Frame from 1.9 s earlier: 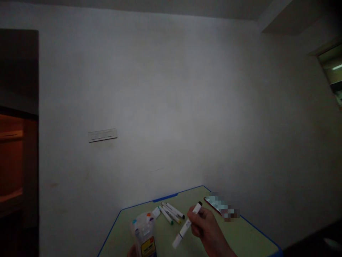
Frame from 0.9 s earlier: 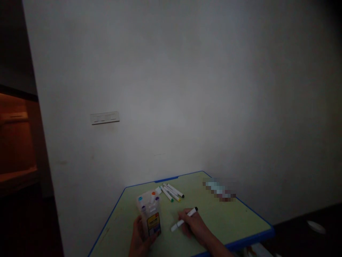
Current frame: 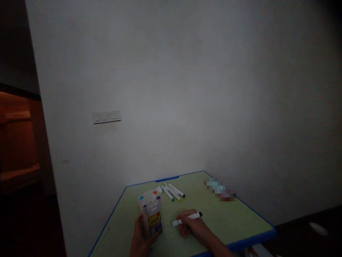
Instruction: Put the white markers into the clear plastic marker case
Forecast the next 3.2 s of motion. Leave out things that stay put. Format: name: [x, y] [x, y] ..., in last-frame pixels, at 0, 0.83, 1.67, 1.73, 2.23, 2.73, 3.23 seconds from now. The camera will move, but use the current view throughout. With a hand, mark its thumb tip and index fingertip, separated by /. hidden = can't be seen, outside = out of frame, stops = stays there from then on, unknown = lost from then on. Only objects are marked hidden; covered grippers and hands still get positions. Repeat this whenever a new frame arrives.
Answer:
white marker with dark green cap: [187, 218] hidden [188, 221] [188, 221] [175, 209] [172, 209] [172, 209]
white marker with yellow cap: [174, 193] [174, 193] [174, 193] [174, 193] [174, 193] [174, 193] [187, 193]

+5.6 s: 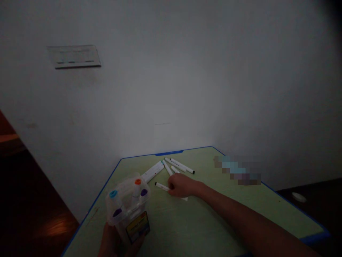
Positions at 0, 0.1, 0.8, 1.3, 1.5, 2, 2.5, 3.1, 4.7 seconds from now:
clear plastic marker case: hidden [130, 213] [161, 204] stops
white marker with dark green cap: [170, 191] [171, 187] [205, 204] [204, 203] [203, 204] [203, 202] [201, 199] [204, 204] [206, 209]
right hand: [172, 192]/[173, 193] [171, 191]/[171, 190] [193, 200]/[192, 202] [193, 206]/[191, 201] [193, 203]/[190, 200] [194, 197]/[196, 205] [196, 198]/[194, 196] [194, 199]/[194, 206] [191, 203]/[190, 210]

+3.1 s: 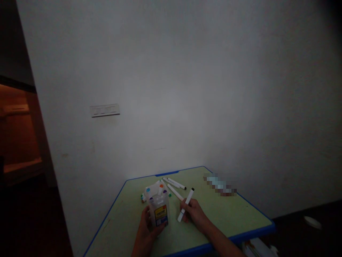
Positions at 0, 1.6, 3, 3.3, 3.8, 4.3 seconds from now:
right hand: [180, 202]/[182, 209] [178, 205]/[179, 213] [179, 209]/[181, 212] [176, 205]/[179, 209] [177, 206]/[180, 211] [179, 207]/[181, 211]

